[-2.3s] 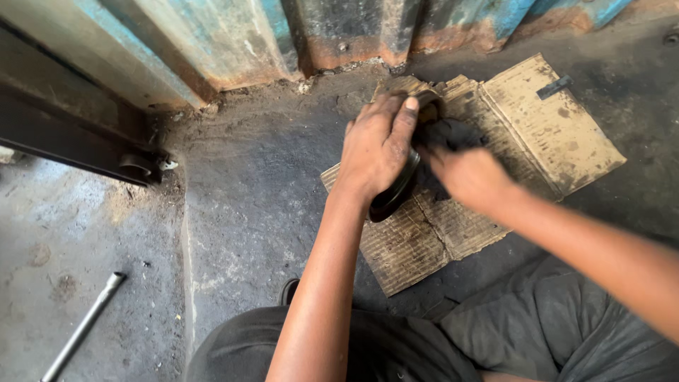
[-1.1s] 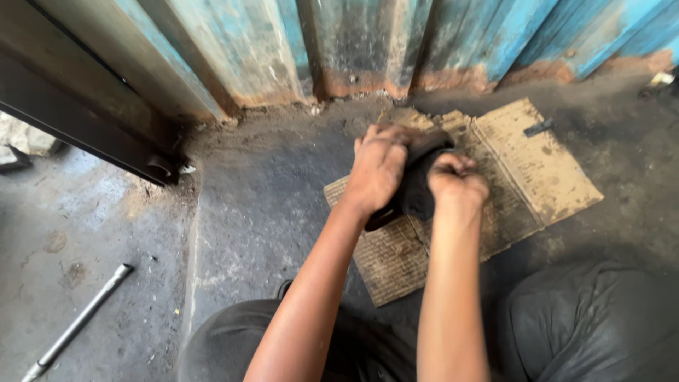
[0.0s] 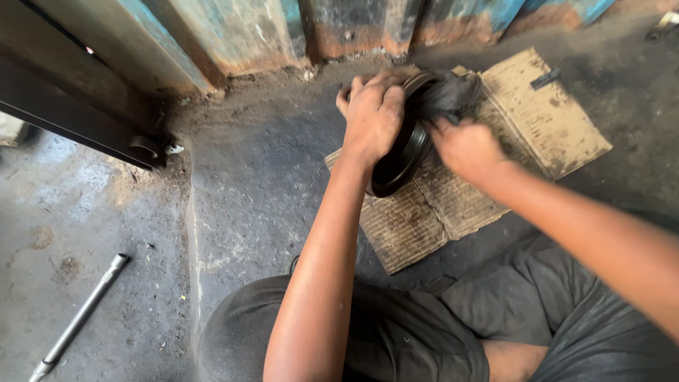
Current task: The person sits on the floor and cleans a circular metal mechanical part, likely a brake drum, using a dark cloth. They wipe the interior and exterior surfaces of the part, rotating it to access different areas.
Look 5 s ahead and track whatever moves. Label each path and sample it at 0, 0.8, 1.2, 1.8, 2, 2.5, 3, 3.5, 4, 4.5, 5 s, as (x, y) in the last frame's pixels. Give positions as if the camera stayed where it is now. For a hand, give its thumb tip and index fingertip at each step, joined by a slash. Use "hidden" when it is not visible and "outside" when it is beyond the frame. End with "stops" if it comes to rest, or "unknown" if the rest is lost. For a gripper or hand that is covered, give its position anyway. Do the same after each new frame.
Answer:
round metal brake drum: (401, 140) (390, 135) (388, 133) (379, 134) (377, 134) (384, 135) (381, 132) (379, 137) (370, 138) (375, 135) (369, 140)
dark grey cloth rag: (446, 101) (426, 112) (598, 46) (571, 111) (531, 106) (519, 164) (560, 105) (528, 117) stops
small brown sandpaper piece: hidden hidden (438, 152) (438, 152) (438, 152) (438, 152) (438, 152) (426, 150) (390, 157) hidden hidden
left hand: (395, 91)/(409, 78) (377, 89)/(386, 81) (359, 86)/(374, 77) (336, 84)/(343, 89) (336, 84)/(338, 83) (343, 88)/(341, 90) (352, 109)/(347, 85) (349, 117)/(341, 88) (340, 110)/(328, 86) (349, 94)/(328, 84) (338, 76)/(332, 87)
right hand: (446, 141)/(432, 119) (459, 113)/(447, 92) (656, 105)/(660, 91) (633, 92)/outside (643, 95)/outside (564, 124)/(549, 120) (655, 91)/(661, 68) (450, 167)/(435, 145) (406, 159)/(401, 150) (373, 180)/(367, 172) (365, 108)/(365, 101)

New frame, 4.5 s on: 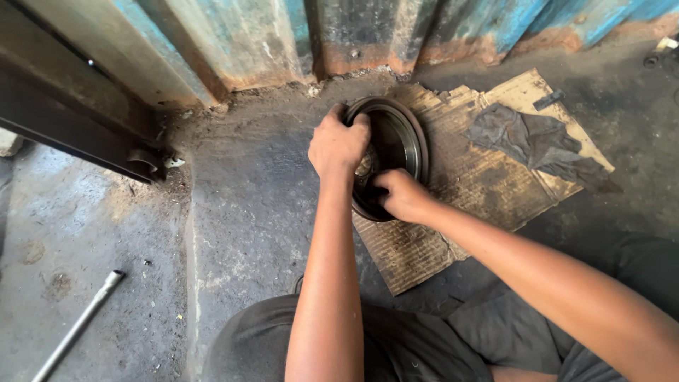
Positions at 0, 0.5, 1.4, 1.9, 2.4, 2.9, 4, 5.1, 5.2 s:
round metal brake drum: (385, 157) (379, 162) (381, 155) (382, 156) (381, 157) (375, 159) (406, 163) (429, 164) (429, 164)
small brown sandpaper piece: hidden hidden hidden hidden hidden (496, 158) (476, 141) hidden hidden
left hand: (362, 117)/(340, 105) (351, 98)/(343, 107) (355, 98)/(341, 103) (353, 98)/(341, 103) (357, 107)/(336, 103) (339, 135)/(336, 111) (370, 148)/(377, 108) (416, 119)/(406, 127) (416, 121)/(404, 126)
right hand: (381, 200)/(374, 192) (375, 129)/(375, 122) (401, 177)/(394, 166) (416, 181)/(405, 178) (409, 192)/(395, 188) (511, 160)/(512, 152) (497, 140)/(498, 136) (449, 185)/(442, 176) (444, 183)/(438, 176)

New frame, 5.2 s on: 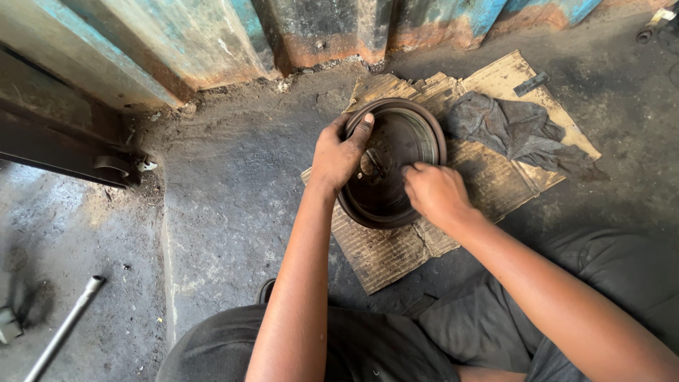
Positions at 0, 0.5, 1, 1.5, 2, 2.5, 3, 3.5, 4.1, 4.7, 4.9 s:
small brown sandpaper piece: hidden hidden hidden hidden (411, 171) (445, 144) hidden hidden hidden hidden hidden
left hand: (370, 118)/(364, 123) (372, 122)/(363, 126) (369, 126)/(358, 121) (368, 123)/(357, 121) (362, 115)/(353, 116) (360, 114)/(348, 113) (361, 115)/(351, 114) (353, 108)/(346, 112) (354, 106)/(347, 110) (357, 108)/(355, 114) (353, 109)/(355, 114)
right hand: (412, 180)/(407, 173) (411, 179)/(407, 174) (409, 180)/(406, 166) (411, 188)/(406, 178) (415, 172)/(418, 169) (449, 144)/(449, 135) (415, 185)/(401, 169) (401, 206)/(392, 205) (408, 198)/(396, 191) (392, 208)/(379, 198) (401, 217)/(380, 201)

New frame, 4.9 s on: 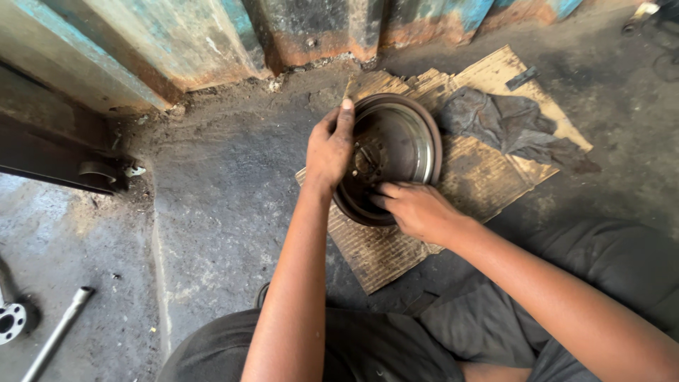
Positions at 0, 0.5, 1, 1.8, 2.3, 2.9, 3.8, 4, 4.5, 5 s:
round metal brake drum: (385, 159) (385, 163) (382, 161) (386, 161) (371, 161) (379, 164) (386, 163) (380, 165) (380, 159) (384, 167)
left hand: (348, 103)/(349, 109) (351, 104)/(349, 111) (351, 106)/(349, 108) (357, 103)/(350, 109) (310, 126)/(314, 137) (319, 133)/(316, 149) (325, 132)/(322, 149) (323, 131)/(319, 146) (320, 128)/(317, 142) (325, 133)/(322, 147)
right hand: (399, 210)/(377, 196) (385, 210)/(388, 207) (389, 200)/(383, 191) (393, 153)/(397, 145) (381, 143)/(384, 138) (361, 190)/(357, 185) (364, 193)/(361, 185) (387, 190)/(384, 185) (389, 177)/(389, 176) (366, 176)/(362, 170)

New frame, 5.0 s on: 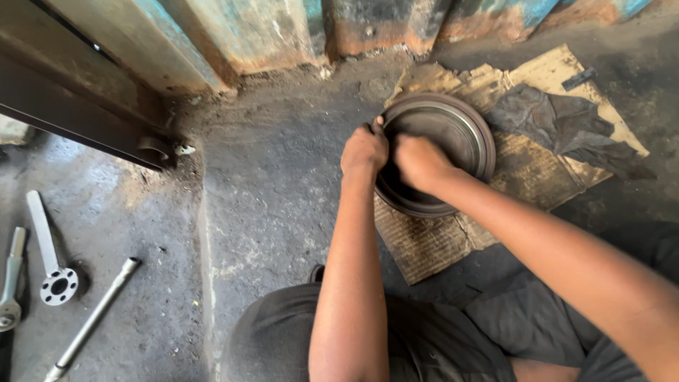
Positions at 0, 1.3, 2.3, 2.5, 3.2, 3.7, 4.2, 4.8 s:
round metal brake drum: (433, 155) (428, 156) (430, 154) (432, 155) (433, 154) (458, 166) (464, 157) (460, 162)
left hand: (377, 117)/(369, 132) (376, 117)/(367, 130) (379, 115)/(370, 129) (381, 114)/(372, 127) (392, 112)/(375, 116) (453, 118)/(427, 118) (454, 112)/(447, 104) (453, 115)/(449, 115)
right hand: (411, 164)/(407, 157) (416, 187)/(409, 183) (426, 183)/(417, 178) (437, 183)/(433, 176) (435, 191)/(431, 189) (489, 180)/(486, 175) (473, 188)/(468, 182) (491, 182)/(489, 180)

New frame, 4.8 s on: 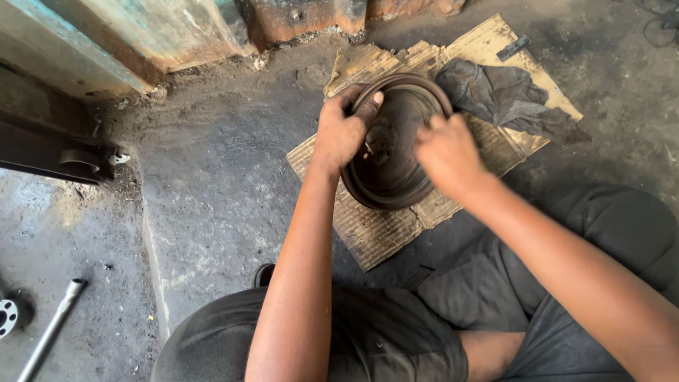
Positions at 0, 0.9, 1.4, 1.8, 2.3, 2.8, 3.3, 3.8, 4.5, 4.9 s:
left hand: (380, 96)/(379, 96) (368, 81)/(370, 85) (367, 86)/(369, 92) (366, 82)/(361, 86) (368, 84)/(369, 98) (364, 83)/(361, 79) (365, 85)/(351, 78) (366, 74)/(354, 75) (361, 82)/(352, 77) (377, 80)/(366, 86)
right hand: (433, 160)/(431, 158) (371, 176)/(368, 170) (417, 100)/(416, 98) (390, 189)/(381, 184) (421, 123)/(420, 111) (382, 99)/(381, 98) (402, 199)/(399, 193) (409, 193)/(401, 183) (387, 185)/(380, 176) (411, 170)/(414, 168)

